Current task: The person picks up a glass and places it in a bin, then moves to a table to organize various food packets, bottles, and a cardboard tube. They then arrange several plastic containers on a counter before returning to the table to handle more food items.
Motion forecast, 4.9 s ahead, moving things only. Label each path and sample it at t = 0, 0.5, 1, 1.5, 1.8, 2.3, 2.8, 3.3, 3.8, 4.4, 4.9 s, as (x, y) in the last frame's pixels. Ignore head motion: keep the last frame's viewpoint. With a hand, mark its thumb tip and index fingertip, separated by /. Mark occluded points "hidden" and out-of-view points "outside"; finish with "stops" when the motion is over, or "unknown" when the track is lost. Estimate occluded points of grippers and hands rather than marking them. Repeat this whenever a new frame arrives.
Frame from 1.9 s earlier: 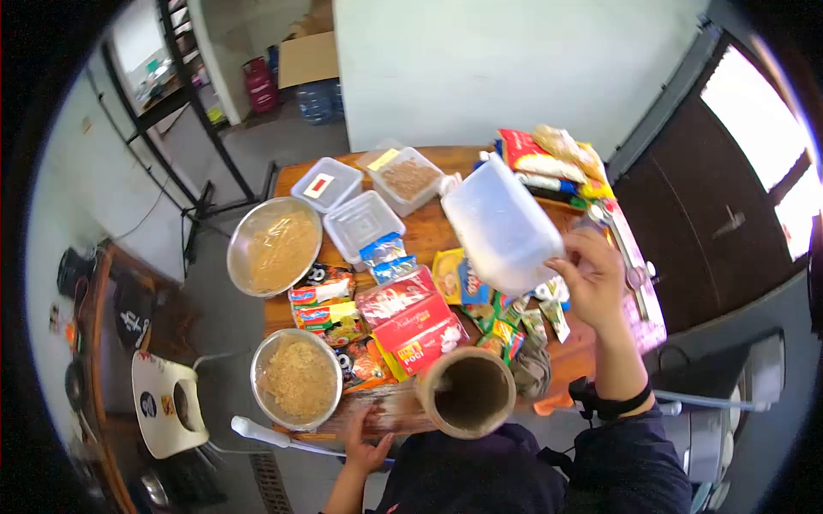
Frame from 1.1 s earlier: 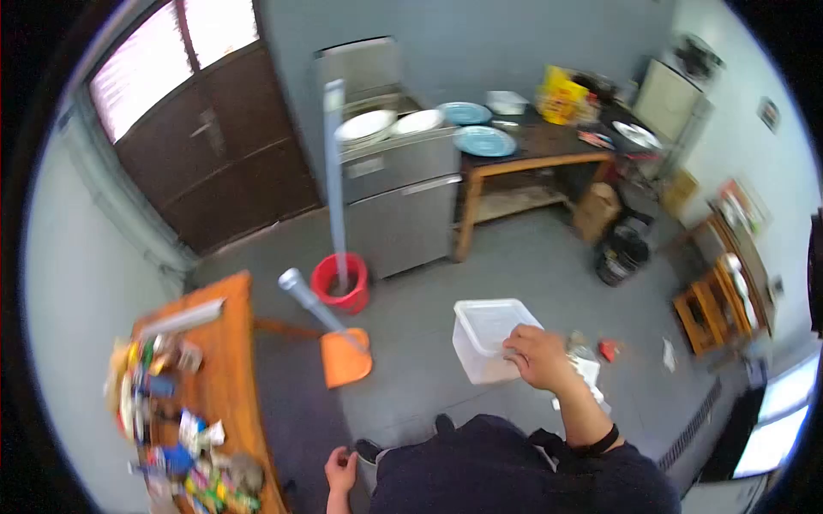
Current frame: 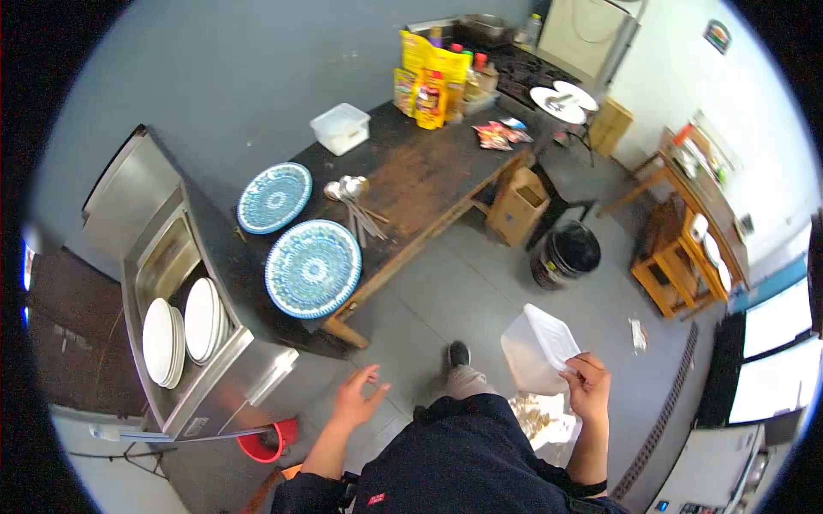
clear lidded plastic container: (539, 350) (407, 105) (372, 87) (376, 101) (377, 104) (377, 100) (377, 107) stops
left hand: (387, 388)/(377, 369) (334, 231)/(319, 217) (316, 207)/(299, 202) (322, 209)/(306, 205) (326, 217)/(309, 211) (333, 242)/(315, 238) (415, 423)/(409, 436) (518, 471)/(527, 470) outside outside unknown
right hand: (563, 376)/(568, 366) (433, 107)/(430, 98) (385, 89)/(381, 83) (388, 102)/(383, 99) (388, 107)/(384, 105) (390, 109)/(385, 99) (385, 239)/(380, 236) (406, 342)/(406, 339) (352, 429)/(351, 425) outside unknown

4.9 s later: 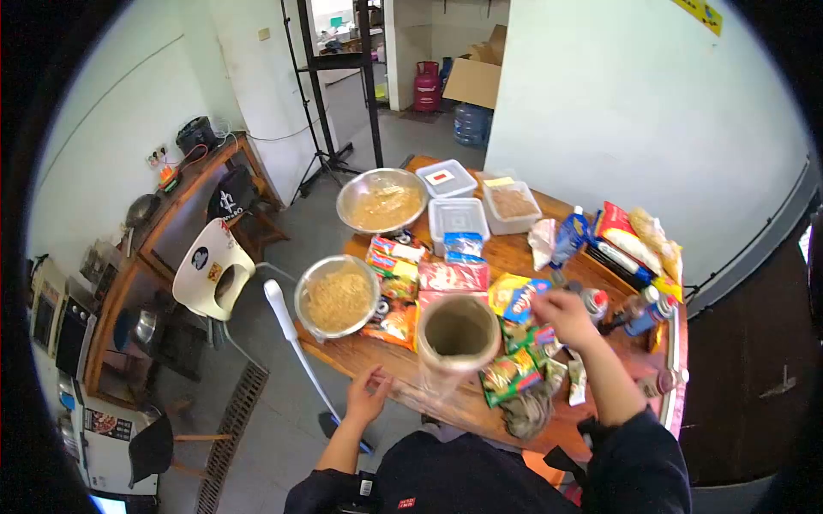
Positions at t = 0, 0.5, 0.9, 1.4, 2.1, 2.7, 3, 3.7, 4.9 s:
clear lidded plastic container: (458, 221) (458, 220) (457, 204) (467, 194) (647, 422) hidden hidden hidden hidden
left hand: (390, 381)/(381, 368) (368, 363)/(363, 352) (363, 357)/(358, 345) (364, 362)/(359, 351) (437, 442)/(426, 437) outside outside unknown
right hand: (536, 306)/(531, 308) (482, 231)/(489, 239) (486, 218)/(492, 222) (500, 205)/(508, 214) (665, 457)/(658, 463) unknown

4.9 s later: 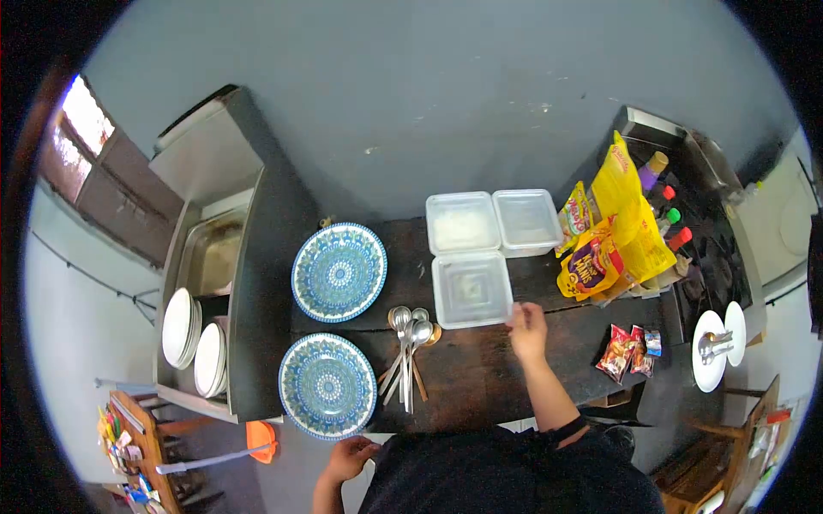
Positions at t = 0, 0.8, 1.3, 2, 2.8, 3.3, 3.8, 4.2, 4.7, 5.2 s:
clear lidded plastic container: (471, 289) (435, 363) hidden hidden hidden hidden hidden hidden hidden hidden
cardboard tube with red logos: outside outside outside outside outside outside outside (125, 479) (122, 480) (125, 486)
left hand: (376, 446)/(374, 447) outside outside outside outside outside outside outside outside outside
right hand: (516, 307)/(521, 306) (444, 471)/(451, 464) (390, 471)/(394, 466) (258, 473)/(261, 474) unknown

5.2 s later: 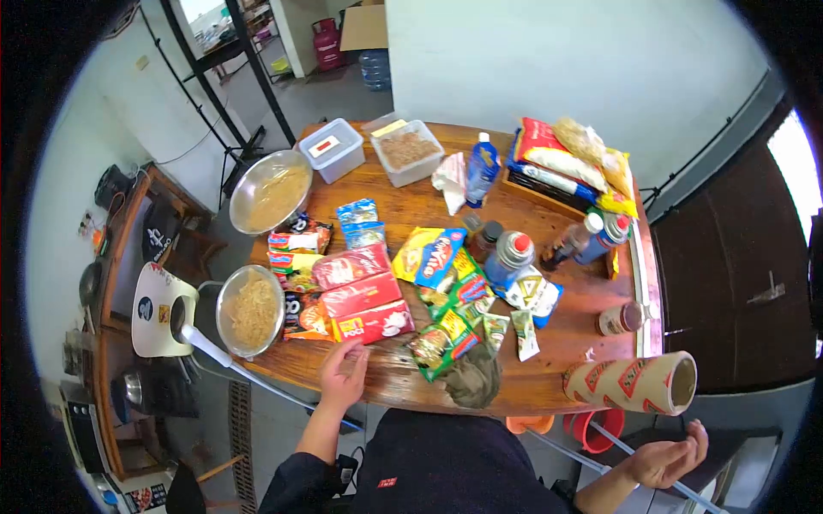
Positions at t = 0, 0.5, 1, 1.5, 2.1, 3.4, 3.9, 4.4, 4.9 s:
clear lidded plastic container: (408, 154) (408, 154) (408, 154) (408, 154) (408, 154) (400, 142) (501, 437) outside outside
clear bag of brown food with yellow label: (404, 144) (404, 144) (398, 145) (366, 169) (361, 292) (384, 370) (384, 370) hidden hidden
left hand: (365, 354)/(359, 341) (315, 331)/(310, 323) (287, 322)/(282, 313) (289, 324)/(284, 315) (299, 323)/(294, 310) (301, 341)/(297, 328) (388, 439)/(389, 431) outside outside
right hand: (686, 451)/(694, 436) (390, 184)/(391, 157) (397, 173)/(396, 164) (405, 161)/(404, 162) (389, 246)/(392, 248) (403, 158)/(401, 168) (519, 490)/(506, 485) outside outside

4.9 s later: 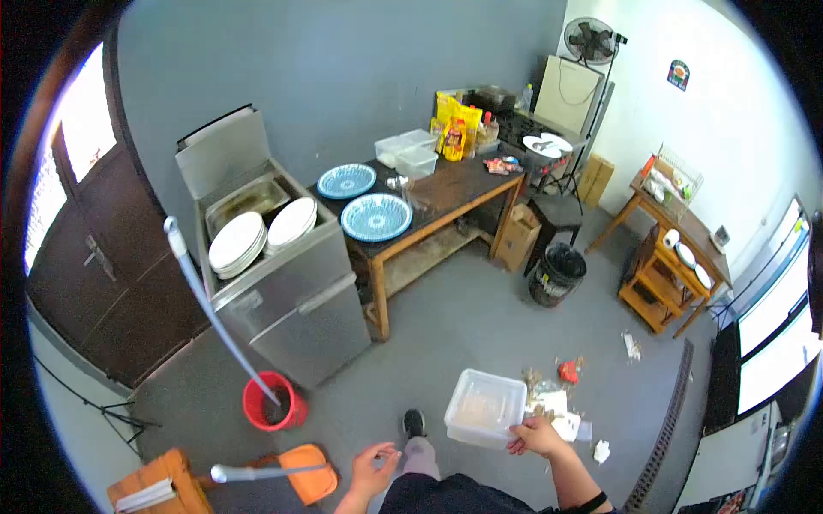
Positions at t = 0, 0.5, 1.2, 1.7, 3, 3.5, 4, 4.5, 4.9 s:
clear lidded plastic container: (486, 409) (499, 283) (491, 160) (453, 152) (440, 153) stops
left hand: (398, 455)/(391, 446) (412, 297)/(408, 290) (464, 186)/(460, 180) (444, 163)/(438, 161) (437, 165)/(430, 166) (470, 179)/(469, 182) (507, 334)/(504, 340) (563, 384)/(565, 388) (529, 449)/(531, 450)
right hand: (512, 427)/(512, 438) (521, 303)/(518, 314) (510, 169)/(512, 173) (472, 154)/(473, 158) (459, 150)/(459, 155) (476, 178)/(479, 182) (474, 234)/(472, 235) (432, 302)/(435, 301) (380, 415)/(381, 412)

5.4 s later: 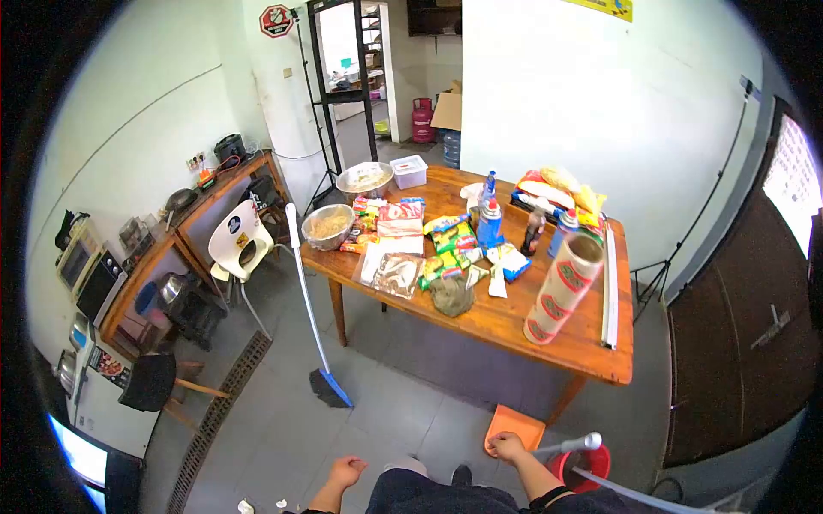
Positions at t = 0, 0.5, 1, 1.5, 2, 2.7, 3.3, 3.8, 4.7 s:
plastic container with red and white label: (409, 171) (409, 171) (409, 171) (409, 170) (431, 163) (397, 283) outside outside hidden
left hand: (366, 465)/(360, 464) (341, 306)/(339, 304) (335, 230)/(334, 227) (340, 228)/(339, 224) (342, 224)/(341, 219) (355, 259)/(367, 261) outside outside unknown
right hand: (490, 440)/(489, 442) (419, 293)/(419, 294) (406, 183)/(410, 188) (408, 171)/(411, 181) (434, 163)/(434, 169) (406, 305)/(404, 316) outside outside unknown

